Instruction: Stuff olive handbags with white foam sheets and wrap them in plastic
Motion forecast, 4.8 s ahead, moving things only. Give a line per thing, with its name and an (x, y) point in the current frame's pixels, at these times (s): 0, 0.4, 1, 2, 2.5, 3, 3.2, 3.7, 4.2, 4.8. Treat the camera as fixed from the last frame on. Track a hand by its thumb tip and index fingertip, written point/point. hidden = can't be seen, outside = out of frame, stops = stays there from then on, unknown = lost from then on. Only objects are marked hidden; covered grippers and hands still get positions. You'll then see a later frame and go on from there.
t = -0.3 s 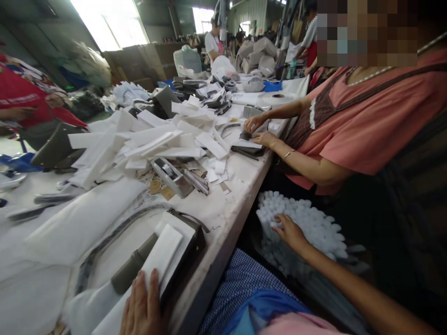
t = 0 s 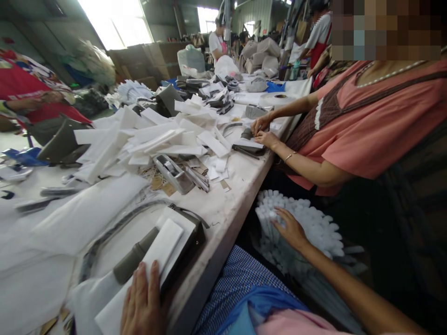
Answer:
olive handbag with white foam sheets: (148, 261) (152, 261) (156, 251) (159, 266) (161, 252) (151, 262) (146, 264) (152, 263) (151, 261) (153, 259)
white foam tube: (274, 220) (272, 239) (181, 276) hidden hidden hidden hidden hidden hidden hidden
left hand: (164, 287)/(154, 265) (167, 285)/(151, 264) (146, 292)/(149, 257) (149, 305)/(161, 258) unknown
right hand: (275, 219)/(274, 212) (265, 222)/(259, 219) (181, 284)/(165, 289) (189, 243)/(169, 250) (202, 240)/(190, 227) (186, 248)/(182, 235) (179, 253)/(177, 236) (205, 232)/(196, 238) (208, 174)/(210, 170) (212, 167)/(214, 170)

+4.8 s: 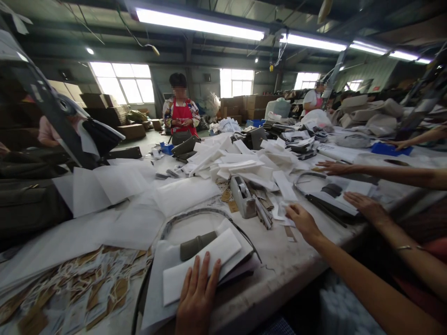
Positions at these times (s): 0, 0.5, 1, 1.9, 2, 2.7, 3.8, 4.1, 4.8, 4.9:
olive handbag with white foam sheets: (201, 259) (201, 262) (199, 261) (195, 259) (195, 258) (190, 252) (210, 267) stops
small translucent foam strip: (281, 213) (278, 305) outside stops
left hand: (211, 284)/(219, 262) (208, 285)/(219, 263) (203, 282)/(213, 262) (201, 282)/(207, 260) (200, 280)/(200, 257) (193, 277)/(190, 252) (218, 293)/(229, 276) stops
right hand: (286, 208)/(284, 211) (283, 283)/(282, 279) (269, 231)/(274, 211) (268, 227)/(268, 229) (266, 234)/(267, 235) (226, 248)/(221, 236) (228, 226)/(228, 223) (222, 224)/(226, 222) (220, 219)/(223, 219) (219, 218)/(223, 219)

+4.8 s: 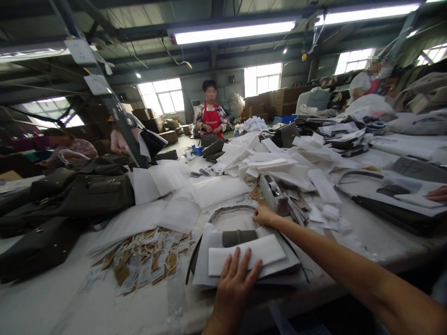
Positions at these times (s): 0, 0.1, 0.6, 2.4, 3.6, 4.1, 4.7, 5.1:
olive handbag with white foam sheets: (243, 251) (242, 251) (239, 242) (245, 240) hidden (238, 239) stops
left hand: (250, 275)/(261, 261) (250, 275)/(261, 261) (244, 263)/(254, 250) (261, 263)/(266, 248) unknown
right hand: (250, 215)/(253, 215) (249, 213)/(252, 215) (259, 221)/(254, 208) unknown

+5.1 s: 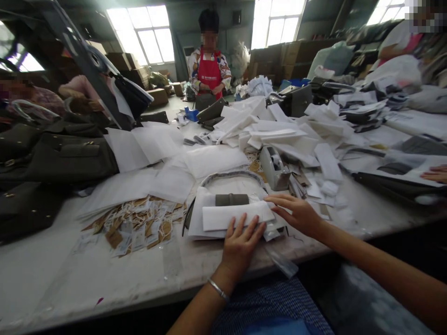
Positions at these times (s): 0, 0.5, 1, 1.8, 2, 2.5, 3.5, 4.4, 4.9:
small translucent foam strip: (281, 262) (279, 260) (279, 271) (287, 267) (282, 266) (278, 275) (281, 242) (263, 218) (263, 216)
right hand: (272, 210)/(263, 204) (282, 261)/(280, 236) (279, 268)/(274, 269) (282, 266)/(284, 251) (284, 263)/(280, 263) (288, 271)/(275, 271) (290, 236)/(279, 238) (259, 206)/(259, 206) (257, 205)/(258, 205)

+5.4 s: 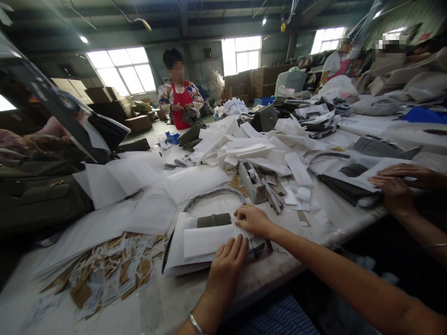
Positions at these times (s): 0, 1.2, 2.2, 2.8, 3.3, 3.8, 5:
piece of clear tape: hidden (251, 174) (271, 201) (234, 228) (237, 227) hidden hidden
right hand: (237, 222)/(239, 223) (251, 164)/(250, 168) (274, 202)/(272, 201) (240, 230)/(241, 228) (238, 229)/(236, 222) (234, 221)/(228, 215) (229, 213)/(230, 214)

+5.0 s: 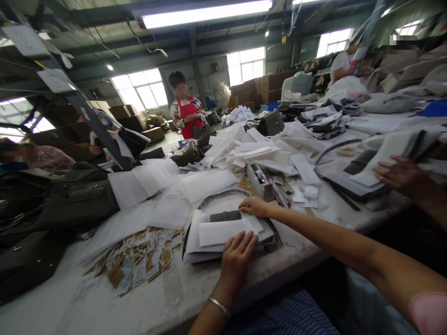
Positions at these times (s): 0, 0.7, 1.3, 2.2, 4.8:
small translucent foam strip: (252, 223) (251, 210) (248, 202) (254, 209) hidden
left hand: (250, 247)/(257, 237) (212, 248)/(224, 231) (214, 255)/(218, 239) (226, 259)/(230, 242) unknown
right hand: (238, 210)/(239, 211) (267, 226)/(256, 218) (240, 245)/(240, 238) (334, 261)/(328, 260) (300, 215)/(299, 218)

